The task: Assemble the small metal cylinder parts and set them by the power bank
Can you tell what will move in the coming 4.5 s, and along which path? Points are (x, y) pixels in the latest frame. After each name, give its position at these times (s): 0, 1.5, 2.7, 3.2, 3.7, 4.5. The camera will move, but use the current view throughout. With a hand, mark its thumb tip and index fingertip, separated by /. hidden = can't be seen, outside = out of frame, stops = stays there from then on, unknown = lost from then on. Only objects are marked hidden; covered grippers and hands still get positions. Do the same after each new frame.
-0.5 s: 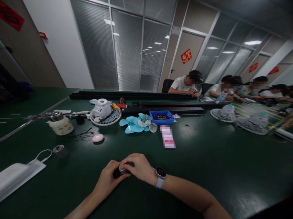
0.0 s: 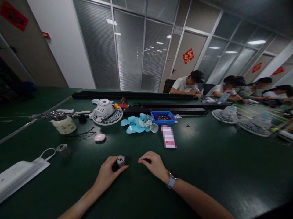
small metal cylinder: (119, 162) (119, 163) (68, 151) (68, 148) (70, 148) (74, 149)
left hand: (126, 167)/(124, 159) (124, 168)/(122, 160) (81, 149)/(71, 150) (80, 149)/(67, 148) unknown
right hand: (140, 162)/(138, 161) (139, 170)/(139, 159) (146, 154)/(142, 156) (145, 155)/(142, 156) (146, 156)/(143, 156) (153, 161)/(150, 161)

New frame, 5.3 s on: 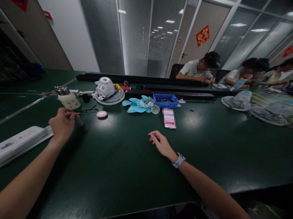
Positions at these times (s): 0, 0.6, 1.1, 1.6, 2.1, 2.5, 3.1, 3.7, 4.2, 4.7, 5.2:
small metal cylinder: (80, 122) (80, 122) (80, 122) (80, 121) (80, 121) (108, 128) (128, 134) stops
smartphone with pink screen: (169, 119) (169, 119) (169, 119) (169, 119) (169, 119) (169, 119) (170, 119) (170, 116) (169, 116) (168, 116) (165, 115)
right hand: (151, 135)/(149, 135) (151, 136)/(149, 136) (151, 136)/(149, 136) (153, 138)/(152, 143) (153, 136)/(152, 140) (150, 138)/(148, 140) (169, 127)/(172, 114) (169, 126)/(173, 118) unknown

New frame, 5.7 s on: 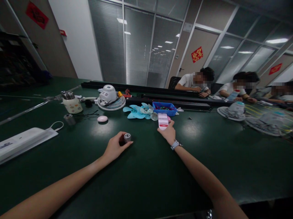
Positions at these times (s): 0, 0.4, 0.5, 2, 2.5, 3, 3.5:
small metal cylinder: (128, 138) (127, 138) (128, 138) (128, 138) (130, 141) (132, 144) (135, 147)
smartphone with pink screen: (163, 121) (165, 120) (165, 122) (167, 122) (168, 125) stops
left hand: (132, 143)/(129, 136) (131, 143)/(129, 136) (131, 144)/(129, 136) (132, 144)/(129, 136) (132, 147)/(131, 137) (134, 142)/(136, 138) (136, 145)/(137, 141)
right hand: (159, 128)/(169, 122) (161, 128)/(171, 121) (160, 128)/(170, 122) (162, 127)/(174, 123) (130, 148)/(131, 136) (130, 151)/(131, 140) (132, 154)/(133, 144)

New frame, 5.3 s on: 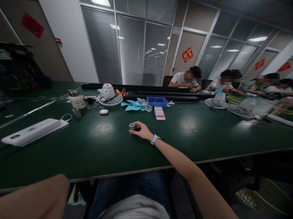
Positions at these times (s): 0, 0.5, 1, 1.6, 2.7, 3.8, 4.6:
small metal cylinder: (132, 127) (132, 128) (131, 126) (132, 127) (133, 127) (179, 118) hidden
right hand: (130, 133)/(132, 125) (130, 133)/(131, 126) (129, 133)/(131, 126) (130, 133)/(131, 127) (132, 131)/(133, 125) (127, 131)/(129, 126) (181, 114)/(181, 114)

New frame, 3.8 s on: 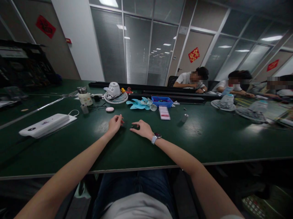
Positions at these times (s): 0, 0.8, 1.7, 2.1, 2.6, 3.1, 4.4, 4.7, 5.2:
small metal cylinder: (185, 118) hidden (187, 117) (169, 113) (140, 123) (139, 124) (86, 115) (88, 116) (88, 116)
left hand: (122, 114)/(123, 118) (123, 115)/(122, 119) (124, 116)/(124, 119) (127, 118)/(126, 119) (137, 121)/(138, 120) (135, 116)/(135, 116) (93, 114)/(87, 116) (115, 114)/(106, 109) (130, 123)/(131, 122)
right hand: (132, 128)/(134, 123) (187, 114)/(186, 114) (183, 116)/(187, 115) (164, 113)/(166, 113) (137, 127)/(138, 123) (136, 128)/(137, 123) (157, 114)/(151, 118) stops

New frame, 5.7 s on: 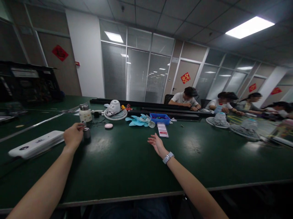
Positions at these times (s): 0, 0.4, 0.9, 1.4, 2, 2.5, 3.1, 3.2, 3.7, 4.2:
small metal cylinder: (87, 134) (87, 134) (87, 134) (94, 132) (137, 146) (137, 147) (135, 146) (134, 146) (98, 132) (85, 129)
left hand: (84, 127)/(81, 125) (88, 127)/(86, 124) (87, 127)/(86, 124) (104, 132)/(96, 132) (140, 152)/(138, 144) (140, 152)/(138, 144) (139, 151)/(136, 143) (138, 151)/(136, 143) (105, 132)/(98, 130) (112, 133)/(104, 125)
right hand: (155, 134)/(151, 136) (155, 134)/(152, 136) (155, 134)/(152, 136) (154, 134)/(151, 136) (138, 142)/(136, 141) (137, 141)/(136, 142) (141, 144)/(141, 144) (141, 147)/(141, 147) (145, 142)/(142, 141) (148, 138)/(145, 138)

